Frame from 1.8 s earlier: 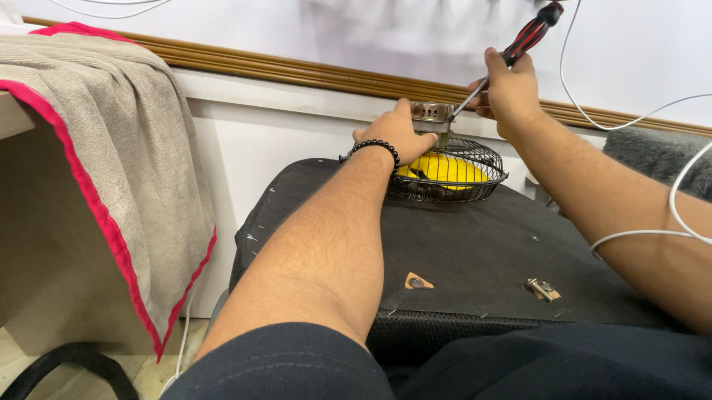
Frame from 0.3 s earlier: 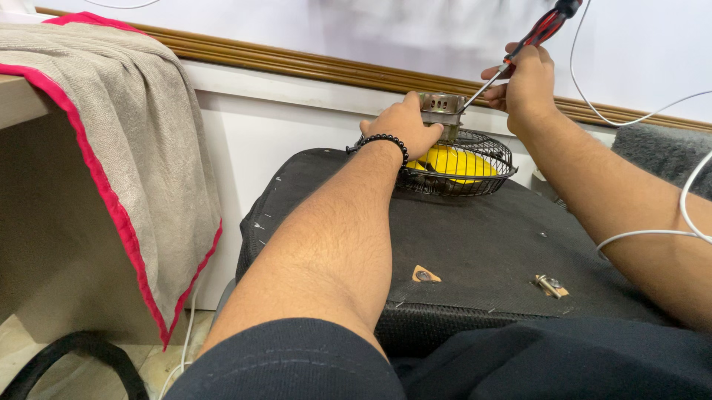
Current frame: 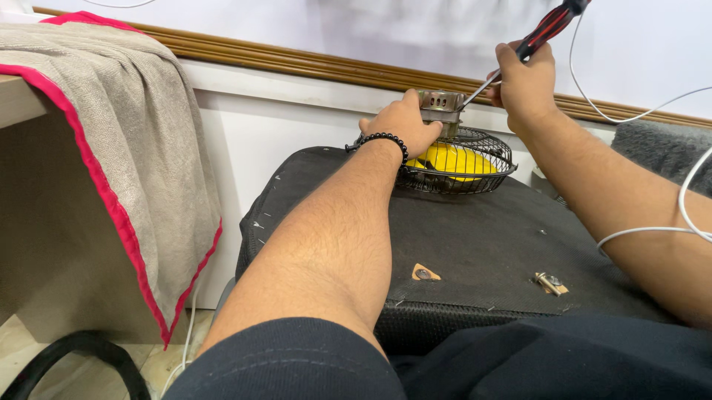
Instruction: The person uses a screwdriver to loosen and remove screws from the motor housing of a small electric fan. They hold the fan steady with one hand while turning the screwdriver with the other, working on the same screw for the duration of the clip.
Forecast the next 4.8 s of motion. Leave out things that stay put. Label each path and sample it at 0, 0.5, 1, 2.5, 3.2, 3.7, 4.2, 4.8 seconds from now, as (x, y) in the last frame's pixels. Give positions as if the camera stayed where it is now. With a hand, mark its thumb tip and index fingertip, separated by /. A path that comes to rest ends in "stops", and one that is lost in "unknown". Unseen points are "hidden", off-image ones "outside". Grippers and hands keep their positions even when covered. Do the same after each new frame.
right hand: (504, 46)/(513, 48) (503, 48)/(513, 46) (525, 42)/(507, 42) (508, 52)/(511, 53) (494, 55)/(508, 50) (514, 53)/(511, 53) (515, 54)/(508, 51) (500, 52)/(506, 52)

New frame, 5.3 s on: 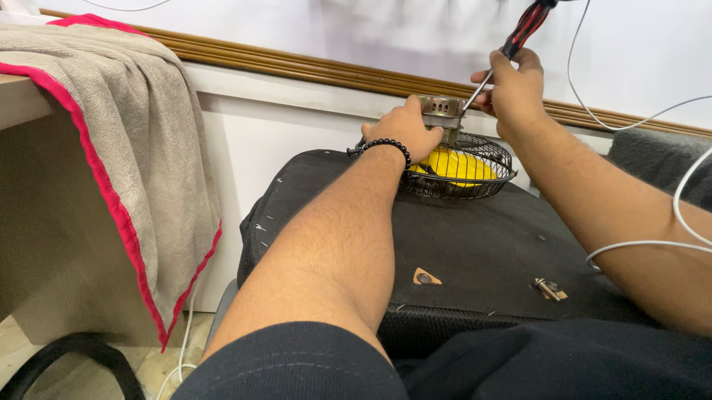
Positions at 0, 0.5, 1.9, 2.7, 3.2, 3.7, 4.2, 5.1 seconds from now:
red and black screwdriver: (512, 47) (521, 50) (514, 47) (531, 48) (536, 56) (530, 54) (527, 48) (537, 53)
right hand: (497, 54)/(502, 54) (512, 63)/(503, 58) (486, 54)/(498, 50) (495, 68)/(514, 56) (511, 72)/(514, 63) (497, 80)/(524, 61) (490, 71)/(517, 52) (500, 81)/(522, 54)

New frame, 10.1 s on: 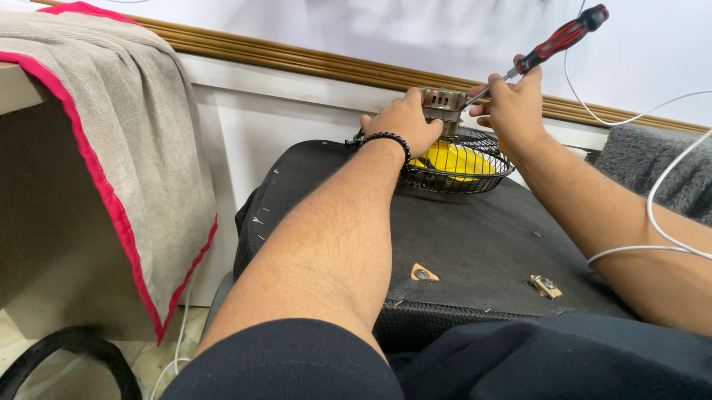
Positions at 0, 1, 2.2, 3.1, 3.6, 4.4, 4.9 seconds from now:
left hand: (436, 127)/(416, 100) (416, 119)/(412, 113) (434, 97)/(430, 100) (428, 91)/(424, 96) (430, 87)/(428, 89) (427, 91)/(419, 90) (431, 115)/(414, 100)

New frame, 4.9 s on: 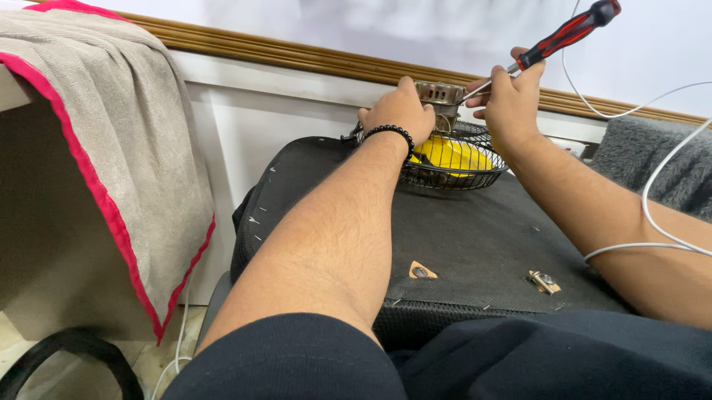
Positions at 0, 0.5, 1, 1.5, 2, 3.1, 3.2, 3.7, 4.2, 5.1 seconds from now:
red and black screwdriver: (538, 52) (538, 50) (537, 49) (519, 37) (528, 47) (534, 52) (533, 50) (522, 39) (532, 55) (522, 46)
right hand: (500, 69)/(513, 54) (499, 68)/(512, 53) (500, 79)/(514, 52) (481, 75)/(508, 54) (492, 74)/(520, 48) (498, 76)/(512, 62) (493, 77)/(512, 59) (482, 73)/(510, 57) (489, 77)/(514, 59) (481, 78)/(511, 61)

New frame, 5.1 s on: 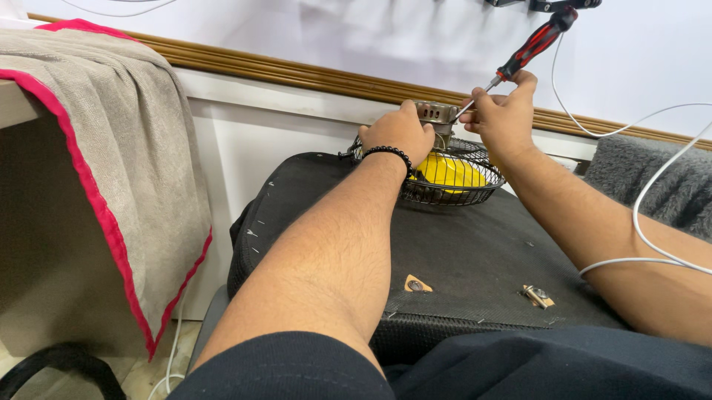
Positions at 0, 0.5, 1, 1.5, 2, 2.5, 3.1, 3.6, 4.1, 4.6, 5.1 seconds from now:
red and black screwdriver: (516, 62) (526, 74) (527, 68) (516, 63) (522, 71) (526, 67) (525, 73) (525, 75) (527, 72) (519, 64) (518, 60)
right hand: (477, 92)/(506, 76) (479, 91)/(504, 78) (493, 96)/(508, 72) (477, 92)/(504, 77) (476, 93)/(503, 78) (481, 94)/(507, 74) (486, 99)/(504, 82) (485, 101)/(503, 85) (485, 95)/(503, 81) (470, 94)/(502, 77) (485, 91)/(502, 72)

